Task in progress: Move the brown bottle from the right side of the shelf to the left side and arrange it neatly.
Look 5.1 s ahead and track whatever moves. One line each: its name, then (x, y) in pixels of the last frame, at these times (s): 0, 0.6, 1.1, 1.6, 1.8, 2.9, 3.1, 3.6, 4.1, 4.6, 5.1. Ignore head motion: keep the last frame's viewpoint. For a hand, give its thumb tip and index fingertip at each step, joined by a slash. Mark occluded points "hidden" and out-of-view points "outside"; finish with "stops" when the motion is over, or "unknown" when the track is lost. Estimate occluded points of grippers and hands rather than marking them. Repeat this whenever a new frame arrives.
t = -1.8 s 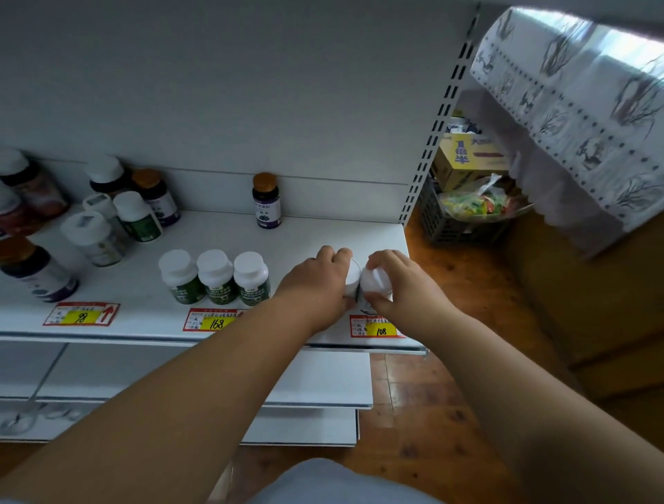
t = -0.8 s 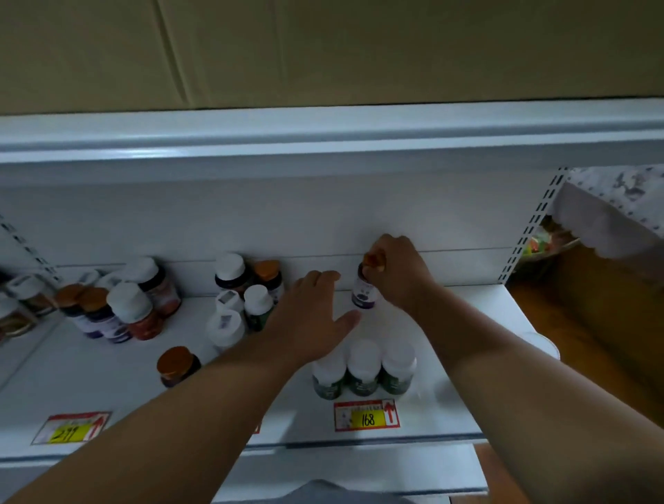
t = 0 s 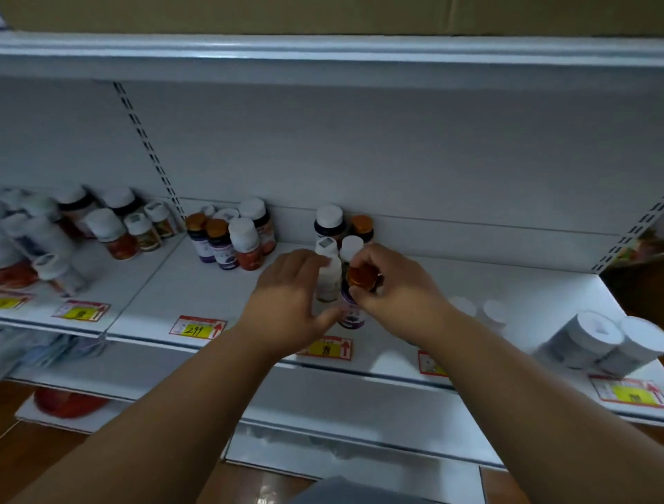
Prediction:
purple bottle with orange cap: (356, 297) (319, 305) stops
white bottle with gold-trimmed label: (329, 279) (329, 279) (325, 272) (328, 253) (335, 236) (364, 319) (224, 341) outside outside outside outside
left hand: (347, 308)/(323, 264) (304, 304)/(307, 277) (310, 280)/(303, 251) (299, 269)/(294, 248) (308, 244)/(303, 218) (335, 344)/(338, 324) (157, 375)/(199, 358) outside outside outside outside
right hand: (350, 290)/(350, 269) (308, 299)/(309, 285) (325, 267)/(309, 259) (327, 259)/(326, 227) (332, 208)/(341, 220) (351, 281)/(344, 281) (201, 306)/(209, 292) outside outside outside outside

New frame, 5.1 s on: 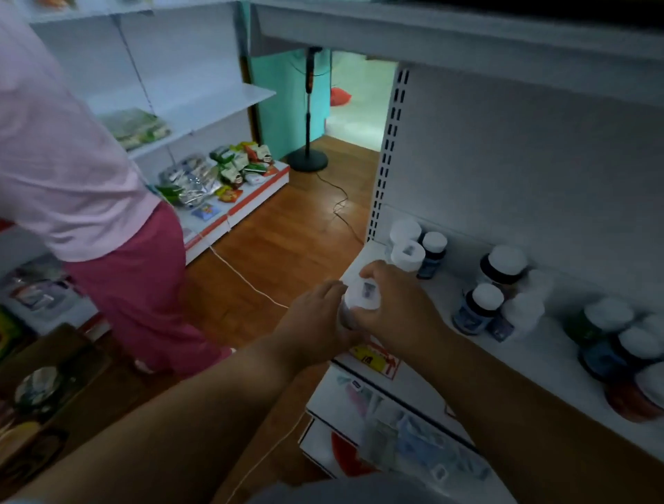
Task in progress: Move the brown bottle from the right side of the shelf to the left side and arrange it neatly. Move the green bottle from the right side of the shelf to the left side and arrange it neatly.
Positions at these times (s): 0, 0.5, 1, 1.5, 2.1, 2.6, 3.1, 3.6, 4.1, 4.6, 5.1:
left hand: (370, 329)/(358, 287) (353, 332)/(353, 283) (351, 325)/(345, 262) outside unknown
right hand: (350, 308)/(357, 274) (342, 299)/(353, 283) (360, 299)/(380, 271) unknown

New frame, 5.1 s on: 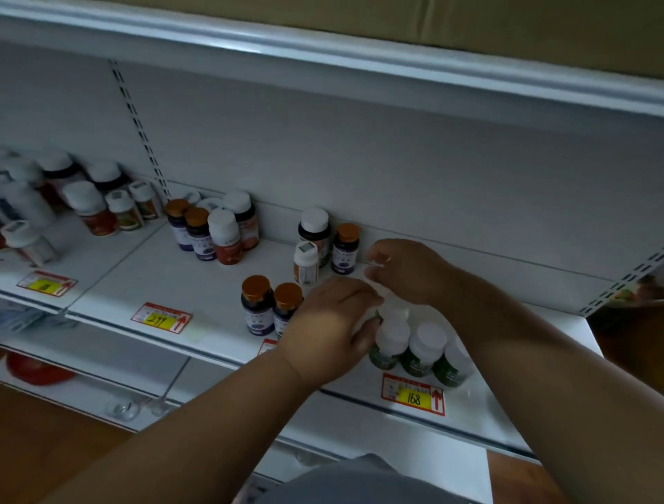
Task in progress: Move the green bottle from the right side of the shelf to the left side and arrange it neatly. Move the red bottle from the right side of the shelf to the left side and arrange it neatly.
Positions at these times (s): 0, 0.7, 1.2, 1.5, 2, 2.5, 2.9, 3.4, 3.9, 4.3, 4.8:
small white bottle with orange and green label: (306, 264) (297, 252) (184, 273) (83, 294) (34, 248) (46, 246) stops
red bottle with white cap: (225, 236) (225, 236) (225, 236) (225, 236) (225, 236) (225, 236) (225, 236) (222, 238) (215, 237) (46, 229) outside
left hand: (371, 318)/(375, 296) (257, 254)/(259, 228) (180, 300)/(184, 269) (75, 311)/(88, 279) outside/(7, 221) (11, 253)/(34, 227) (15, 246)/(26, 209) (130, 248)/(137, 215) (145, 249)/(149, 216) outside/(30, 210) outside
right hand: (364, 269)/(365, 263) (298, 237)/(306, 231) (173, 248)/(179, 237) (49, 278)/(65, 264) (19, 243)/(22, 230) (36, 243)/(44, 230) (56, 218)/(74, 208) (203, 234)/(222, 213) (190, 213)/(219, 203) outside/(34, 180) outside

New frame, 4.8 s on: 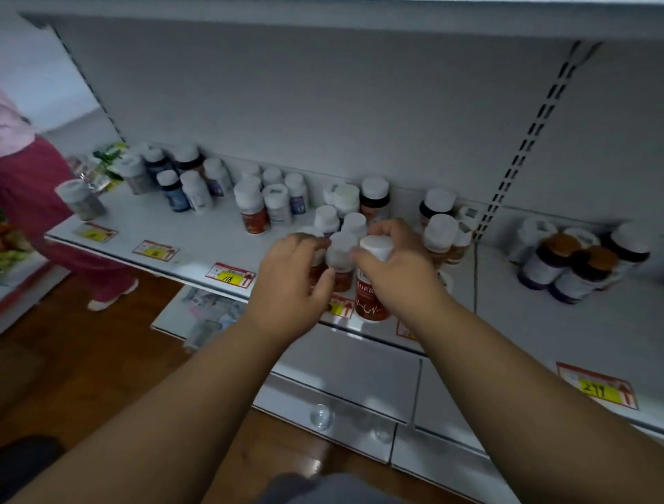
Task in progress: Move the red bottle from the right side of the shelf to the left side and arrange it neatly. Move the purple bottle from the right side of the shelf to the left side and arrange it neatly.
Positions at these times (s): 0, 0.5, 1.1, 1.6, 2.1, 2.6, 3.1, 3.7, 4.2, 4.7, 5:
red bottle with white cap: (373, 279) (364, 270) (356, 268) (360, 269) stops
purple bottle with orange cap: (582, 274) (582, 274) (582, 274) (582, 274) (576, 280) (618, 290) outside outside outside outside outside
left hand: (332, 272)/(325, 246) (338, 264)/(343, 222) (322, 267)/(335, 229) (404, 264)/(408, 226) (551, 281)/(541, 238) (619, 309)/(582, 257) outside outside outside (647, 319)/(589, 278) (570, 300)/(542, 258)
right hand: (352, 247)/(367, 231) (349, 256)/(364, 241) (335, 260)/(352, 239) (447, 234)/(448, 214) (591, 273)/(583, 262) (654, 268)/(651, 280) outside outside outside (627, 266)/(610, 243) (564, 264)/(555, 234)

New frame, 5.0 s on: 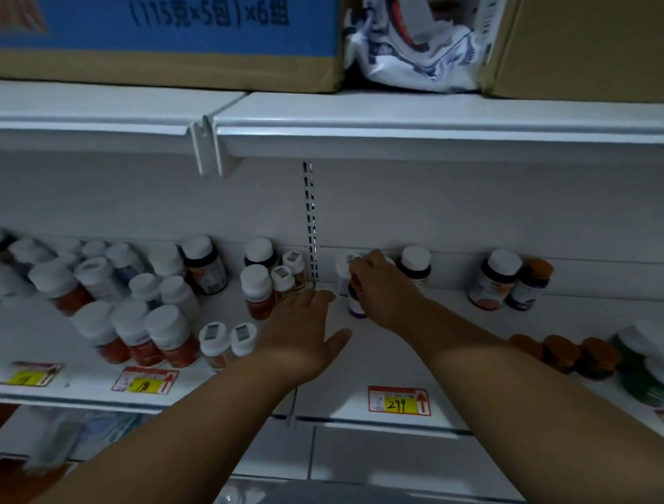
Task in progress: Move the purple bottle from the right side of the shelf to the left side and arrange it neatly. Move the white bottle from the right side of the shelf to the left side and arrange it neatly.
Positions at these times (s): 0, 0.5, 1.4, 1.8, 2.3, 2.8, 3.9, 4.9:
purple bottle with orange cap: (358, 295) (435, 292) (504, 324) (503, 329) stops
large dark bottle with white cap: (495, 280) (495, 280) (495, 280) (490, 280) (471, 269) (352, 338) hidden (358, 343)
purple bottle with orange cap: (529, 285) (529, 285) (529, 285) (529, 285) (529, 285) (529, 285) (529, 285) (542, 310)
left hand: (349, 327)/(332, 291) (424, 355)/(433, 328) (529, 392)/(543, 359) (514, 358)/(518, 330) (475, 322)/(445, 283) (366, 377)/(338, 340) (441, 322)/(399, 268) (590, 347)/(526, 292)
right hand: (362, 291)/(354, 265) (425, 274)/(441, 276) (494, 319)/(514, 324) (502, 286)/(497, 262) (486, 254)/(480, 224) (348, 332)/(341, 295) (468, 277)/(461, 262) (545, 318)/(542, 309)

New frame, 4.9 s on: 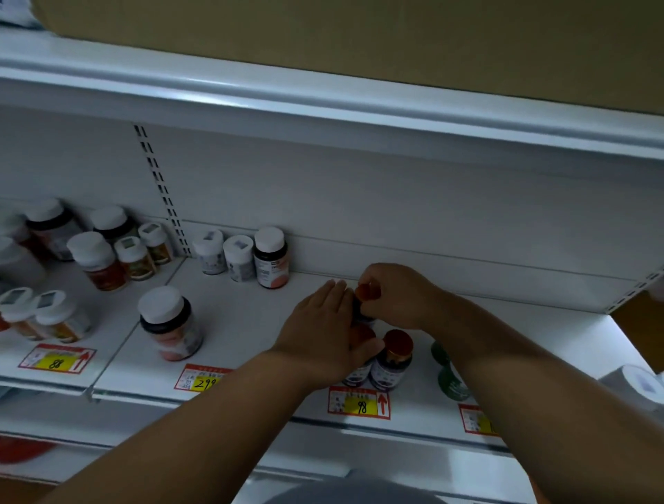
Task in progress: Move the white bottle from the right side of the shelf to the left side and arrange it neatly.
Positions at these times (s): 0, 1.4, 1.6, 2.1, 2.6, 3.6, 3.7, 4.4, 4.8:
purple bottle with orange cap: (365, 300) hidden (360, 315) (360, 315) (360, 315) (360, 315) (360, 315) (360, 315) hidden
large dark bottle with white cap: (271, 258) (254, 267) (209, 295) (144, 328) (115, 315) (115, 315) (115, 315) hidden hidden
white bottle with blue logo: (240, 258) (240, 258) (240, 258) (240, 258) (238, 255) (268, 279) (277, 297) outside outside
left hand: (381, 338)/(354, 281) (197, 313)/(204, 263) (185, 339)/(212, 282) (185, 323)/(200, 293) (192, 322)/(197, 265) (178, 297)/(237, 276) (199, 308)/(259, 290) outside outside
right hand: (362, 307)/(363, 299) (263, 263)/(282, 233) (232, 285)/(259, 254) (191, 334)/(209, 281) (237, 242)/(247, 230) (257, 230)/(255, 234) (254, 250)/(260, 250) outside outside

